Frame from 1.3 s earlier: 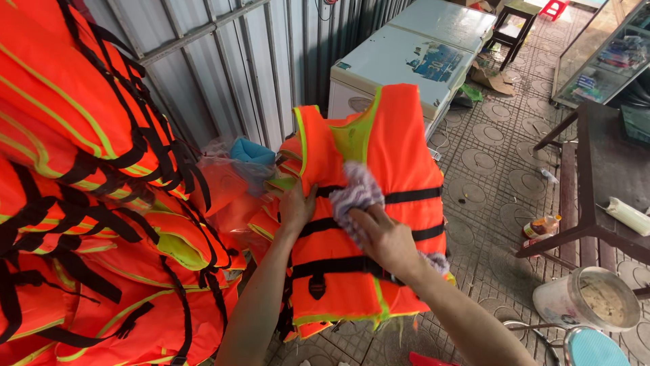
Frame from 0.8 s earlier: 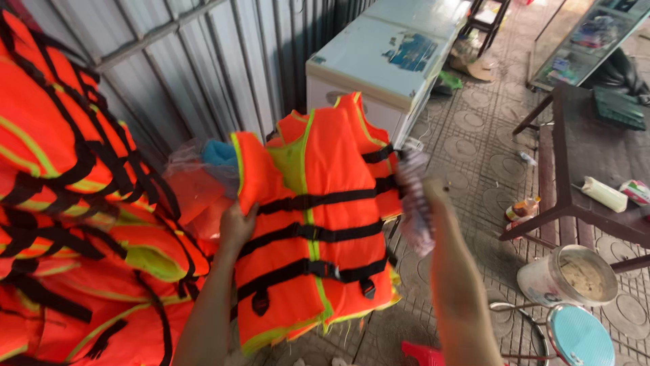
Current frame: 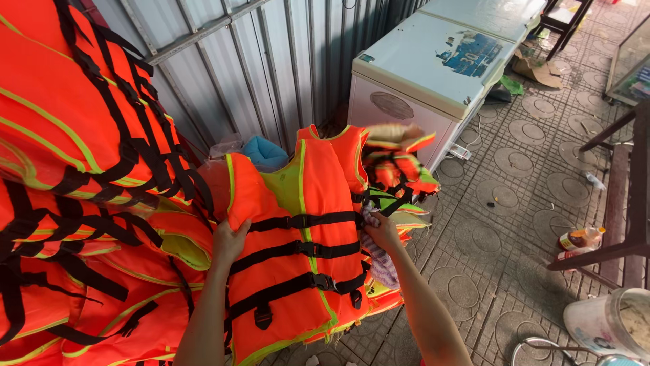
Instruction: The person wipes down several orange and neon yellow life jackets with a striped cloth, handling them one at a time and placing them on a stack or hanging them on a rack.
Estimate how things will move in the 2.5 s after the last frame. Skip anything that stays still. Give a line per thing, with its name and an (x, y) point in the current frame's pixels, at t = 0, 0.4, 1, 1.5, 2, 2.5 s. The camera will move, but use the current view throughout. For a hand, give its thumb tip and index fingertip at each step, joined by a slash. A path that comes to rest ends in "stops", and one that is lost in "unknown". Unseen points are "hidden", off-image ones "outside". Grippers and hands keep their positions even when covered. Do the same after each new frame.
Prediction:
orange and neon yellow life jacket: (295, 244) (300, 235) (314, 217) (333, 211) (333, 212) (322, 228)
purple and white striped cloth: (378, 249) (386, 233) (347, 220) (317, 243) (312, 253) (372, 246)
left hand: (250, 219)/(245, 221) (252, 210)/(247, 208) (276, 213)/(263, 211) (305, 251)/(302, 246) (306, 244)/(304, 240) (296, 249)/(289, 257)
right hand: (366, 226)/(370, 211) (380, 219)/(383, 212) (344, 235)/(349, 216) (318, 264)/(315, 248) (314, 273)/(316, 258) (367, 249)/(374, 243)

